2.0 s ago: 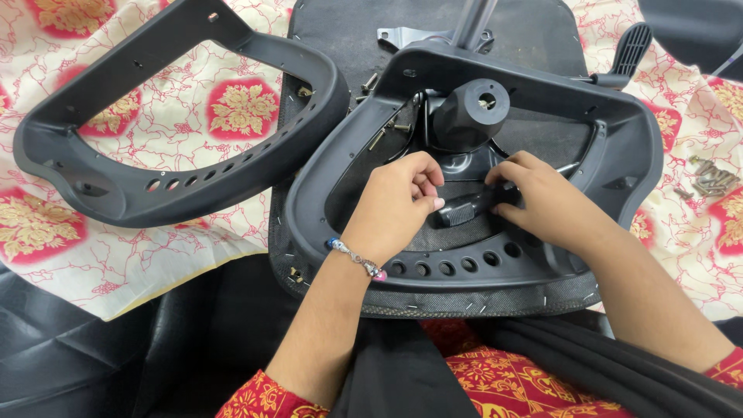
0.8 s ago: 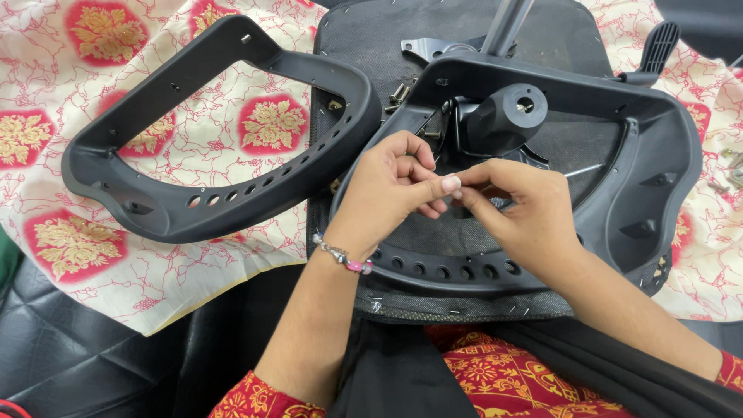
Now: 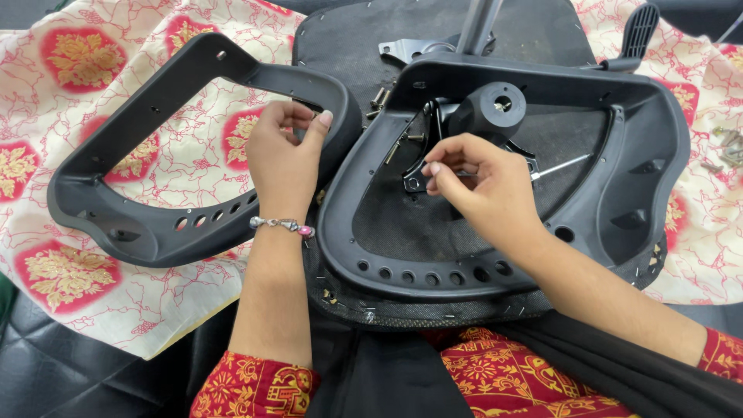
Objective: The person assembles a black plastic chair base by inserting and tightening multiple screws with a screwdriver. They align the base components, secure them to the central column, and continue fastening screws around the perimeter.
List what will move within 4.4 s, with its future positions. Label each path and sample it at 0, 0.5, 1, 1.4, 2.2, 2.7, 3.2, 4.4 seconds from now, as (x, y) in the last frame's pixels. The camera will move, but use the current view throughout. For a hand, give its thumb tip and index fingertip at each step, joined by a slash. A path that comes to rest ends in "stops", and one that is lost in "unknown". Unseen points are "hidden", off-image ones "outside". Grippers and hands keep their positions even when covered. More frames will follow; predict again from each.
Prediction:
black plastic armrest frame: (528, 84) (528, 84) (520, 84) (522, 88) (510, 87) (511, 78) (516, 82) (523, 81)
small metal screw: (427, 170) (397, 183) (384, 161) (397, 132) hidden hidden hidden hidden
left hand: (325, 115)/(308, 119) (365, 136)/(356, 140) (362, 147)/(358, 140) (388, 126)/(375, 121) (387, 129)/(388, 97) (381, 139)/(388, 128) stops
right hand: (437, 169)/(430, 161) (400, 182)/(396, 182) (394, 158)/(387, 159) (404, 131)/(394, 131) (408, 131)/(403, 136) (391, 165)/(382, 147) (391, 159)/(393, 147) (406, 151)/(400, 140)

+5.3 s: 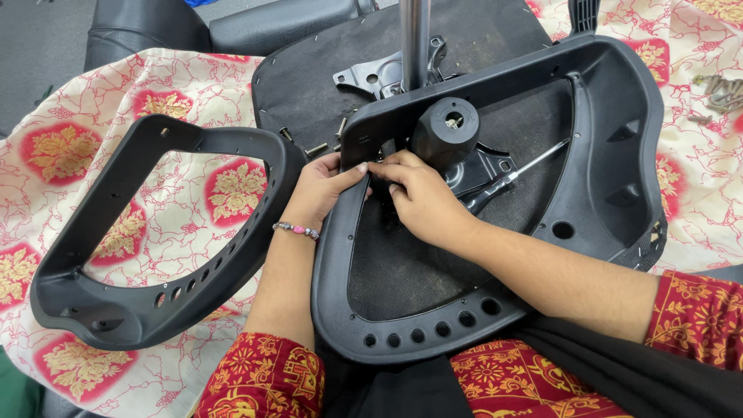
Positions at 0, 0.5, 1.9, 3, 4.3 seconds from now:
black-handled screwdriver: (497, 187) (497, 187) (410, 184) (354, 110) (362, 99)
right hand: (393, 190)/(368, 167) (428, 209)/(413, 198) (408, 216)/(400, 188) (356, 142)/(354, 98) (360, 144)/(366, 97)

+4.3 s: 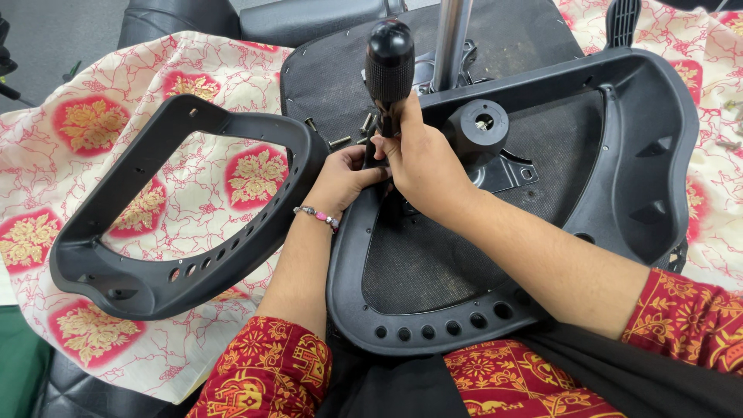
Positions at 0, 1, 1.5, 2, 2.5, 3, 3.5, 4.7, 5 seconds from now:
black plastic armrest frame: (499, 91) (505, 90) (504, 91) (508, 91) (508, 82) (511, 85) stops
black-handled screwdriver: (389, 93) (396, 103) (400, 98) (386, 101) (383, 87) (366, 80) (370, 124) (413, 98) (415, 89)
left hand: (389, 172)/(387, 160) (389, 171)/(388, 157) (389, 173)/(388, 158) (392, 173)/(388, 155) (392, 167)/(394, 160) (402, 166)/(394, 154) (400, 154)/(392, 139) (401, 165)/(397, 167) (402, 170)/(397, 169)
right hand: (382, 138)/(392, 92) (385, 142)/(392, 96) (381, 141)/(390, 90) (378, 140)/(395, 100) (374, 132)/(397, 81) (366, 129)/(375, 91) (370, 137)/(386, 125) (392, 132)/(407, 99) (395, 126)/(399, 84)

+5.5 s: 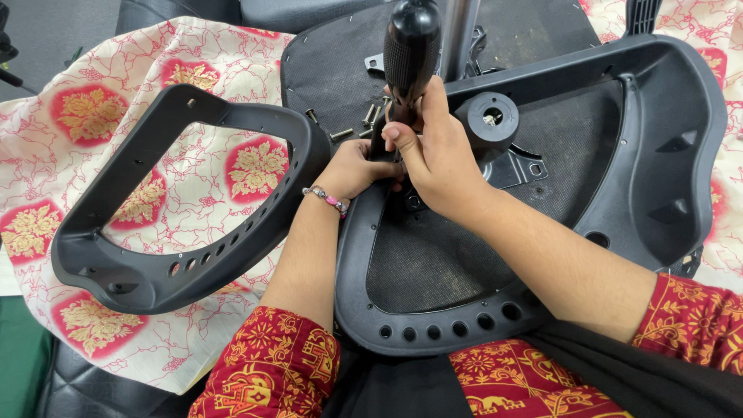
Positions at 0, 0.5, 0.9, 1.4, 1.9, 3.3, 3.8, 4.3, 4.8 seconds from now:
black-handled screwdriver: (407, 81) (416, 78) (401, 83) (396, 99) (428, 91) (394, 84) (404, 83) (407, 79) (412, 77)
right hand: (390, 122)/(405, 84) (390, 115)/(404, 83) (381, 121)/(403, 97) (380, 132)/(401, 107) (397, 123)/(418, 84) (375, 119)/(396, 89) (384, 106)/(387, 78) (383, 104)/(391, 76) (389, 105)/(399, 65)

